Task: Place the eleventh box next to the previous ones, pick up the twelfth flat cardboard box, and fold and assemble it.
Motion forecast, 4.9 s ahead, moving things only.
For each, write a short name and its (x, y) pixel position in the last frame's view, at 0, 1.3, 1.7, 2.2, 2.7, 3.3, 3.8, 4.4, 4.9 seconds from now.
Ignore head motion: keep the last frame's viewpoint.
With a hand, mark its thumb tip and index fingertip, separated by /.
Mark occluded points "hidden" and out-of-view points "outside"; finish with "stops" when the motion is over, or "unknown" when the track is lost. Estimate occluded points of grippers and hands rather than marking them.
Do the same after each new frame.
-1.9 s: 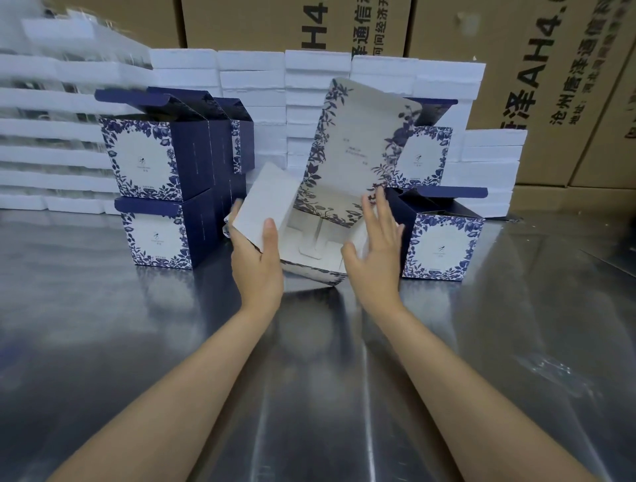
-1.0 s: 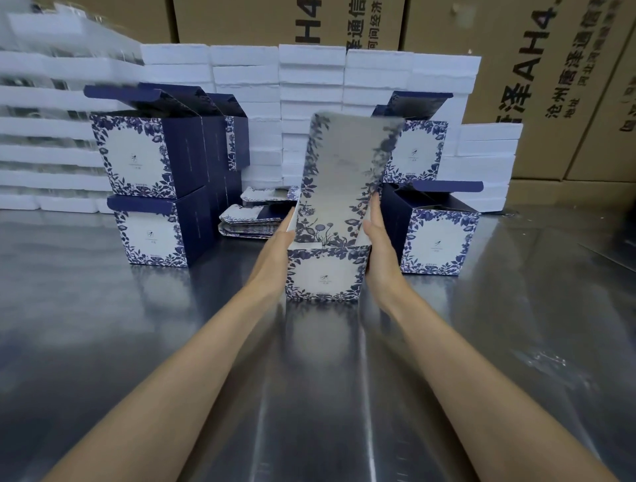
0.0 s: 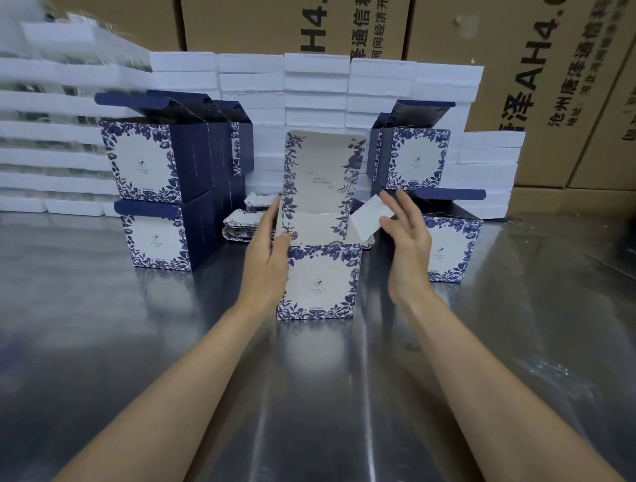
navy floral cardboard box: (320, 266) (349, 281) (334, 268) (333, 266) (326, 273) (318, 272) (323, 269) (324, 258) (445, 135)
left hand: (285, 231)/(280, 193) (308, 233)/(324, 231) (311, 237)/(290, 200) (316, 250)/(313, 226) (307, 215)/(304, 209) (322, 229)/(320, 223) (303, 218)/(305, 217) (303, 239)/(301, 214) (425, 119)/(407, 87)
right hand: (378, 220)/(390, 193) (372, 226)/(373, 207) (377, 211)/(355, 212) (355, 239)/(354, 229) (341, 215)/(341, 209) (332, 228)/(326, 224) (353, 218)/(354, 209) (353, 242)/(353, 225) (487, 124)/(500, 101)

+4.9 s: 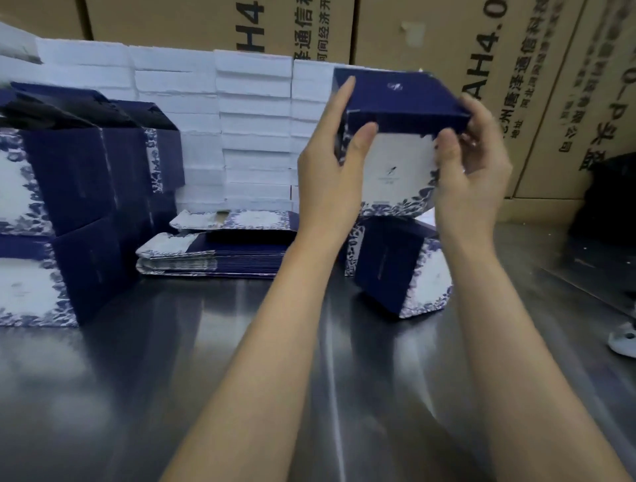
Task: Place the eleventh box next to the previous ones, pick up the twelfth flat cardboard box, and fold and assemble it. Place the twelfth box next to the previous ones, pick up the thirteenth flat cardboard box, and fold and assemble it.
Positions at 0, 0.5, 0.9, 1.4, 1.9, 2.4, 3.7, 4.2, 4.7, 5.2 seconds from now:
navy floral cardboard box: (396, 146) (437, 156) (455, 162) (404, 187) stops
navy floral cardboard box: (405, 266) (434, 278) (416, 266) (406, 270) (403, 279) stops
navy floral cardboard box: (248, 220) (248, 220) (248, 220) (248, 220) (248, 220) (248, 220) (271, 281) (266, 331) (262, 329) (255, 273)
left hand: (369, 125)/(345, 84) (452, 194)/(382, 162) (406, 266)/(390, 227) (391, 259)/(374, 216) (259, 284)/(276, 294) (230, 310)/(218, 346) (180, 276)/(254, 282) (240, 323)/(242, 297) (183, 306)/(178, 309) (149, 279)/(184, 277)
right hand: (444, 133)/(457, 106) (492, 130)/(495, 105) (512, 139)/(518, 115) (454, 175)/(455, 144) (329, 266)/(302, 265) (280, 292)/(261, 295) (281, 253)/(286, 218) (250, 334)/(254, 307) (315, 295)/(308, 294) (280, 289)/(259, 295)

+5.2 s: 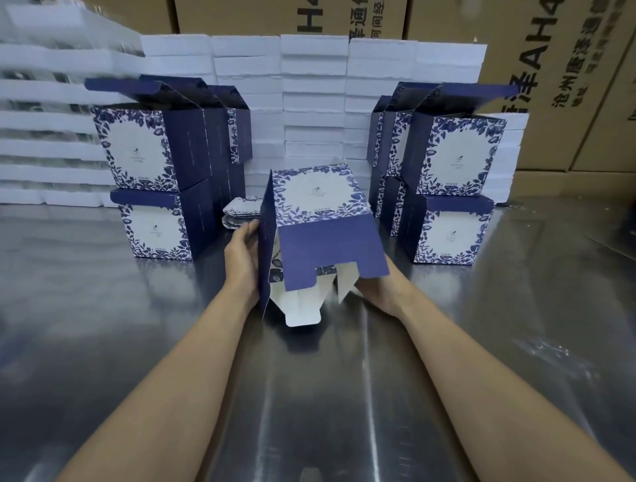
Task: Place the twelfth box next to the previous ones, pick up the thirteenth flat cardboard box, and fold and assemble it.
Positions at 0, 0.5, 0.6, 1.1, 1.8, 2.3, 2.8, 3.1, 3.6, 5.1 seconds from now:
navy floral cardboard box: (318, 229) (332, 208) (333, 200) (325, 186) (321, 180) (329, 207) (325, 220) (315, 223) (322, 234) (313, 213)
left hand: (249, 223)/(274, 222) (275, 221)/(278, 202) (299, 229)/(288, 190) (340, 243)/(282, 191) (279, 211)/(274, 204) (276, 212)/(275, 234) (260, 210)/(271, 225) (252, 218)/(236, 208) (293, 234)/(265, 211) (267, 217)/(256, 204)
right hand: (348, 231)/(331, 236) (382, 218)/(353, 211) (392, 220)/(359, 209) (329, 237)/(318, 231) (381, 235)/(376, 232) (358, 223)/(355, 223) (383, 221)/(421, 189) (366, 223)/(374, 197) (355, 246)/(383, 201) (336, 248)/(330, 223)

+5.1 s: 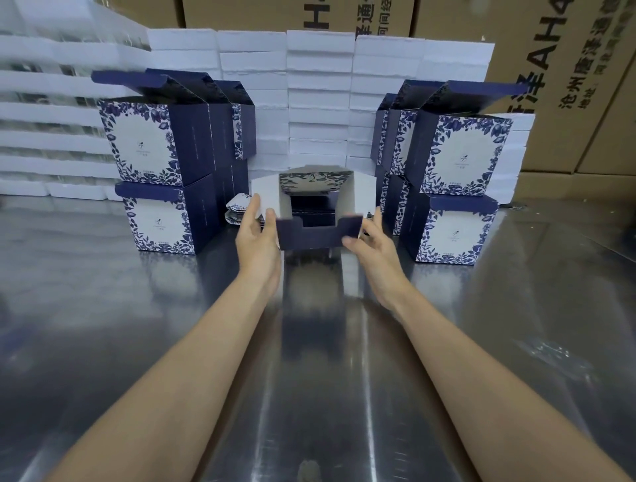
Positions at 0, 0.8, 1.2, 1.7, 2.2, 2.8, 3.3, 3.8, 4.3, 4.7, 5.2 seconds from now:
navy floral cardboard box: (316, 211) (337, 228) (342, 227) (342, 227) (339, 226) (344, 227) (362, 231) (354, 227) (360, 228) (356, 227) (342, 190)
left hand: (270, 214)/(259, 200) (302, 229)/(298, 190) (317, 233)/(301, 185) (289, 227)/(287, 190) (287, 229)/(260, 181) (343, 282)/(316, 197) (343, 264)/(339, 210) (345, 264)/(319, 196) (350, 265)/(326, 197) (352, 268)/(319, 191) (313, 227)/(293, 190)
right hand: (338, 245)/(333, 220) (389, 221)/(364, 200) (386, 230)/(368, 192) (387, 204)/(372, 190) (408, 249)/(375, 195) (417, 209)/(383, 180) (383, 200)/(384, 181) (371, 217)/(367, 196) (379, 212)/(378, 181) (404, 193)/(401, 176) (371, 229)/(364, 203)

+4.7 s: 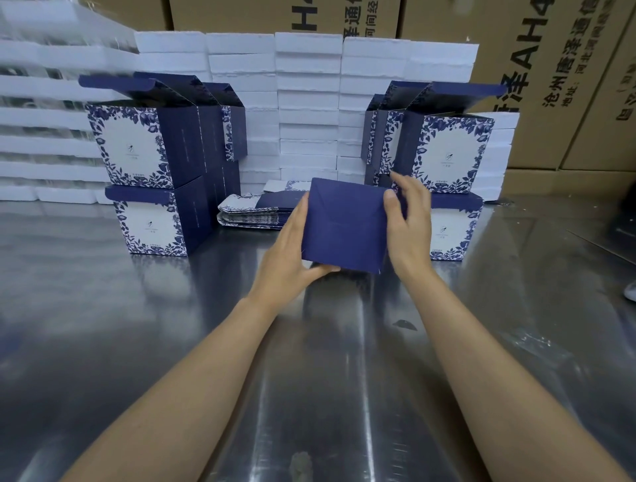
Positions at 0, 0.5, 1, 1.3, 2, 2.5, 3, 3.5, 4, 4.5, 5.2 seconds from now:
navy floral cardboard box: (345, 226) (330, 190) (321, 227) (352, 239) (330, 248) (331, 258) (329, 256) (329, 257) (328, 251) (329, 250) (320, 253)
left hand: (342, 266)/(307, 191) (302, 226)/(282, 190) (277, 228)/(268, 217) (266, 224)/(260, 214) (302, 221)/(299, 191) (294, 214)/(301, 229) (283, 204)/(281, 188) (289, 220)/(287, 182) (285, 210)/(303, 205) (313, 206)/(311, 199) (318, 211)/(318, 203)
right hand: (391, 191)/(388, 175) (359, 227)/(352, 202) (363, 244)/(353, 236) (402, 236)/(388, 228) (367, 252)/(352, 219) (370, 242)/(352, 221) (377, 210)/(370, 192) (364, 218)/(365, 181) (368, 207)/(348, 210) (347, 205)/(346, 201) (332, 206)/(333, 202)

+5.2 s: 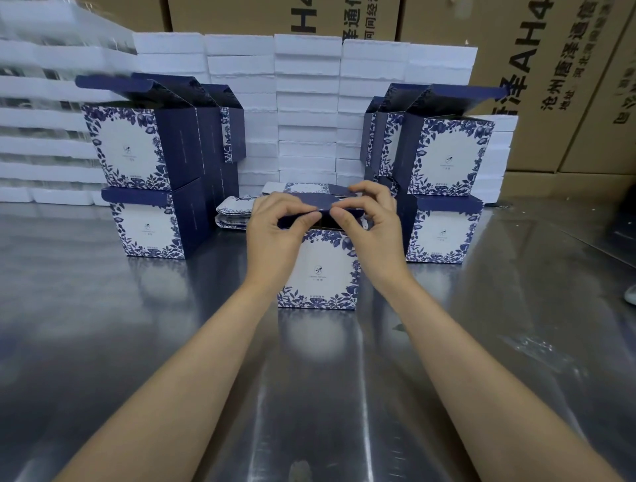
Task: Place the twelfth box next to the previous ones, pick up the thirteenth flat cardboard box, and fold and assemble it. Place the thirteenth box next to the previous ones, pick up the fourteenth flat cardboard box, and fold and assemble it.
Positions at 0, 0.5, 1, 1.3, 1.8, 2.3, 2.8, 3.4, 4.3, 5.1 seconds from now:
navy floral cardboard box: (319, 256) (335, 251) (334, 244) (333, 244) (293, 238) (118, 254) (133, 246) stops
navy floral cardboard box: (306, 190) (306, 190) (306, 190) (306, 190) (306, 190) (306, 190) (306, 190) (306, 190) (318, 179) (314, 229)
left hand: (317, 214)/(318, 206) (309, 217)/(312, 218) (310, 228)/(311, 209) (306, 227)/(307, 204) (262, 226)/(269, 196) (67, 227)/(45, 219) (108, 226)/(54, 202) (307, 238)/(302, 215) (303, 224)/(294, 200) (294, 237)/(315, 239)
right hand: (332, 209)/(332, 205) (360, 215)/(353, 206) (364, 226)/(363, 214) (364, 228)/(362, 215) (319, 240)/(320, 217) (157, 269)/(135, 232) (239, 247)/(226, 215) (348, 230)/(336, 204) (387, 228)/(383, 218) (332, 243)/(333, 212)

